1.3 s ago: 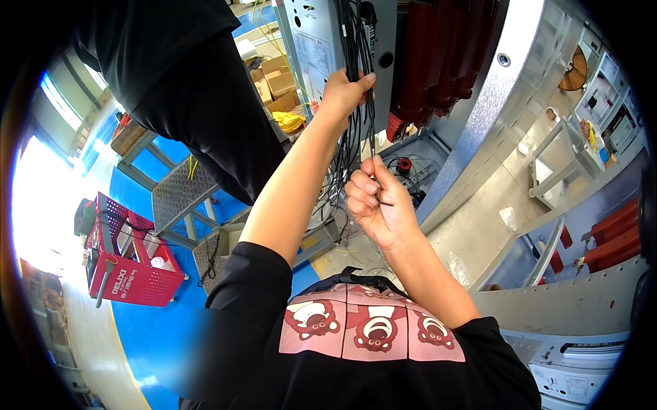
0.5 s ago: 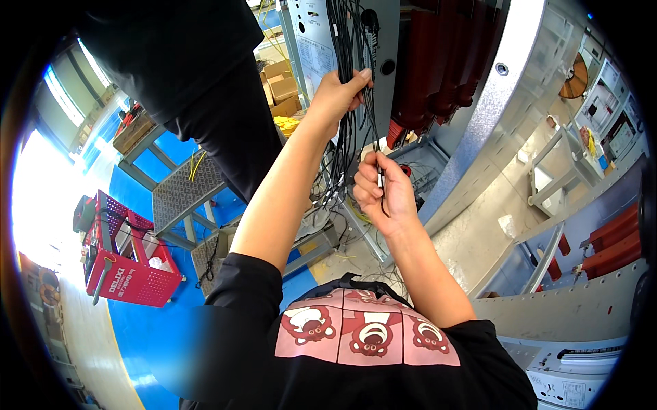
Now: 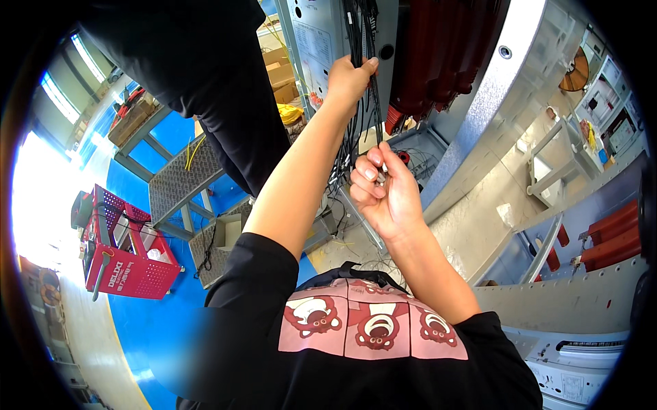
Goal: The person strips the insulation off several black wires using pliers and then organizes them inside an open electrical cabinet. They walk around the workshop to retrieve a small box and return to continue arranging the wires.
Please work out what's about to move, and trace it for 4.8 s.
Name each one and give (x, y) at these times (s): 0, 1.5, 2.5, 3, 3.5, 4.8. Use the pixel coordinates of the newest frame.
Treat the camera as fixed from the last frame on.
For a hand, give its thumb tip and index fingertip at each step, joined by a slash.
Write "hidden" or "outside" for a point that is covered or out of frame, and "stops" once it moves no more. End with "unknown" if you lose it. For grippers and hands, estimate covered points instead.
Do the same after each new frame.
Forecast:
bundle of black wires: (359, 74) (347, 76) (319, 72) (290, 67) (300, 67) (310, 63)
small metal wire stripper: (380, 179) (381, 181) (400, 185) hidden hidden hidden
left hand: (377, 62)/(375, 72) (368, 61)/(366, 71) (337, 67)/(329, 65) (302, 67)/(297, 65) (303, 59)/(304, 63) (323, 60)/(319, 54)
right hand: (385, 143)/(380, 161) (382, 146)/(374, 163) (392, 160)/(376, 155) (334, 66)/(330, 56) (322, 17)/(315, 20) (317, 23)/(321, 29)

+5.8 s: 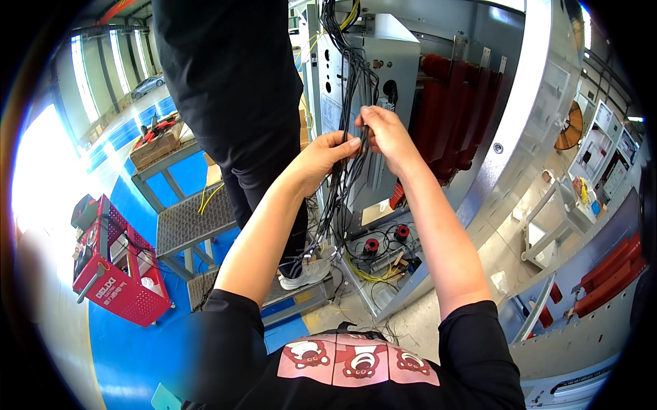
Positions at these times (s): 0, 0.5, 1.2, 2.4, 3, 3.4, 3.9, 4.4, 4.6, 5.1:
bundle of black wires: (346, 146) (349, 138) (352, 137) (361, 156) (353, 149) (357, 148) (360, 147) (368, 154) (370, 157) (364, 152)
small metal wire stripper: hidden (386, 143) (377, 151) (381, 194) (379, 199) (378, 202) (384, 188) (376, 196) (385, 204) (376, 218)
left hand: (357, 142)/(357, 149) (366, 117)/(365, 131) (372, 103)/(370, 117) (381, 126)/(378, 138) (373, 119)/(371, 130) (375, 114)/(373, 126) (378, 115)/(374, 128) (378, 122)/(375, 132) (383, 120)/(381, 131) (371, 115)/(370, 126)
right hand: (366, 109)/(361, 126) (378, 121)/(375, 135) (374, 123)/(373, 139) (384, 164)/(376, 177) (381, 162)/(375, 173) (372, 175)/(369, 189) (380, 162)/(369, 178) (381, 168)/(375, 182) (387, 176)/(381, 189) (373, 193)/(369, 209)

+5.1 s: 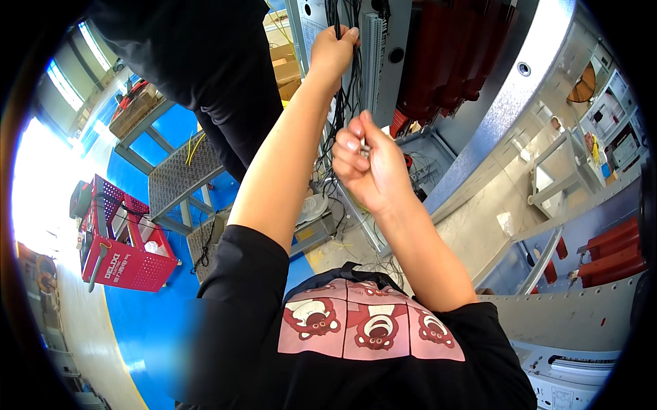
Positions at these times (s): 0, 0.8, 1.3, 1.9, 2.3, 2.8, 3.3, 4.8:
bundle of black wires: (347, 72) (341, 64) (337, 75) (328, 79) (329, 77) (316, 51) (303, 73) (318, 106)
small metal wire stripper: (364, 151) hidden hidden (361, 144) (377, 184) (421, 226) (404, 202) (389, 240)
left hand: (355, 31)/(355, 44) (364, 43)/(361, 63) (359, 53)/(344, 61) (349, 40)/(344, 61) (344, 40)/(340, 63) (321, 30)/(321, 60) (310, 59)/(312, 45) (326, 81)/(333, 88)
right hand: (359, 119)/(355, 139) (357, 94)/(344, 94) (337, 89)/(346, 95) (356, 112)/(354, 133) (375, 150)/(370, 171) (422, 196)/(417, 218) (400, 182)/(389, 181) (387, 223)/(383, 236)

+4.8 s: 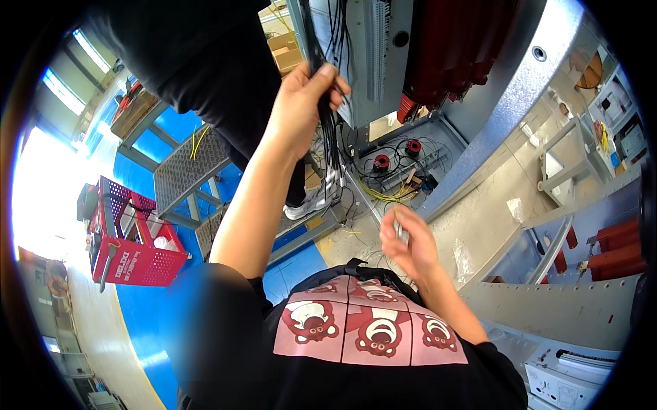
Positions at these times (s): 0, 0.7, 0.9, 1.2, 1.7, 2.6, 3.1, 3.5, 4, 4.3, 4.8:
bundle of black wires: (322, 92) (339, 96) (335, 99) (339, 99) (346, 102) (327, 103) (320, 110) (324, 100) (318, 90) (335, 97) (330, 100)
small metal wire stripper: (400, 232) hidden hidden hidden hidden hidden hidden hidden (431, 271) (418, 251) (379, 198)
left hand: (330, 66)/(337, 74) (352, 85)/(366, 83) (347, 94)/(352, 94) (355, 97)/(353, 95) (360, 91)/(360, 99) (327, 69)/(338, 79) (315, 71)/(326, 82) (313, 61)/(326, 73) (311, 48)/(324, 58) (325, 55)/(338, 71) (320, 60)/(331, 73)
right hand: (399, 214)/(394, 227) (357, 129)/(354, 139) (362, 137)/(359, 141) (359, 141)/(363, 140) (370, 124)/(359, 143) (375, 170)/(359, 180) (359, 182)/(358, 198) (387, 208)/(386, 235) (430, 249)/(427, 266) (401, 179)/(388, 185) (370, 164)/(359, 182)

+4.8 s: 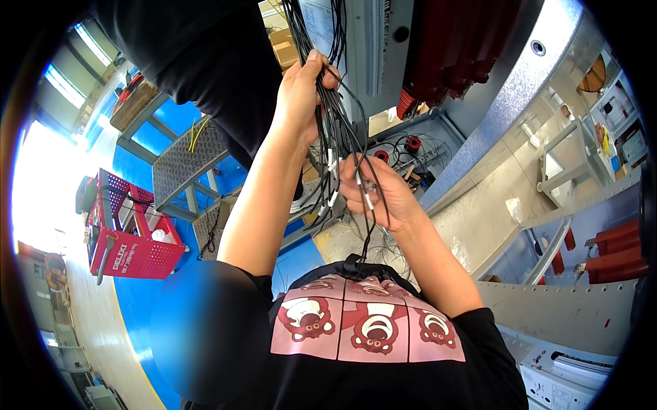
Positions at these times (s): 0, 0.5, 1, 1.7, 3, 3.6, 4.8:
bundle of black wires: (324, 92) (326, 95) (349, 93) (358, 95) (348, 108) (337, 128) (353, 128)
small metal wire stripper: (372, 192) (386, 204) (400, 216) (404, 251) hidden (372, 190) (380, 197)
left hand: (315, 53)/(326, 66) (321, 53)/(331, 67) (343, 52)/(350, 67) (353, 54)/(359, 66) (365, 93)/(358, 95) (361, 132)/(352, 138) (368, 123)/(368, 137)
right hand: (363, 157)/(352, 175) (382, 189)/(381, 219) (410, 183)/(399, 212) (411, 214)/(403, 243) (372, 156)/(360, 157) (370, 158)/(360, 170) (376, 169)/(367, 184)

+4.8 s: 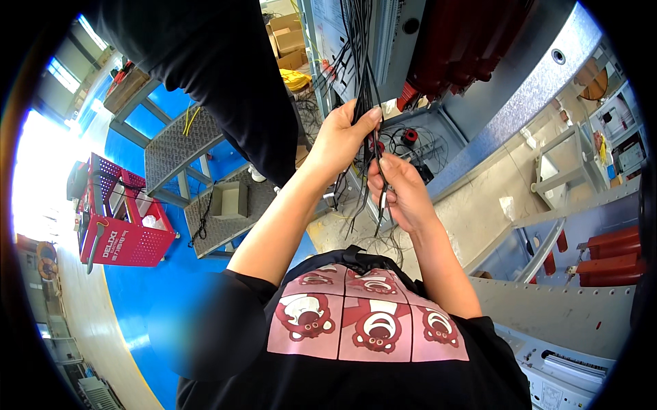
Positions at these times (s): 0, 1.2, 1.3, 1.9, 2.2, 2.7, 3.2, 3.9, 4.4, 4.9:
bundle of black wires: (363, 115) (341, 86) (346, 95) (355, 107) (337, 96) (372, 105) (357, 107) (377, 101) (386, 101) (369, 88)
small metal wire stripper: (388, 188) (383, 253) (399, 225) (393, 189) (371, 254) (375, 223) (378, 190) (394, 220) (403, 242) (423, 234)
left hand: (380, 111)/(378, 125) (352, 83)/(353, 93) (362, 84)/(361, 96) (367, 91)/(368, 110) (335, 70)/(344, 83) (381, 89)/(389, 100) (356, 80)/(368, 96) (369, 73)/(378, 92) (376, 77)/(387, 96) (362, 54)/(372, 70)
right hand: (385, 159)/(375, 173) (376, 228)/(376, 245) (396, 204)/(389, 213) (390, 161)/(382, 181) (361, 233)/(359, 249) (380, 154)/(370, 162) (370, 162)/(369, 179) (396, 192)/(389, 210) (403, 207)/(399, 229) (426, 211)/(414, 215)

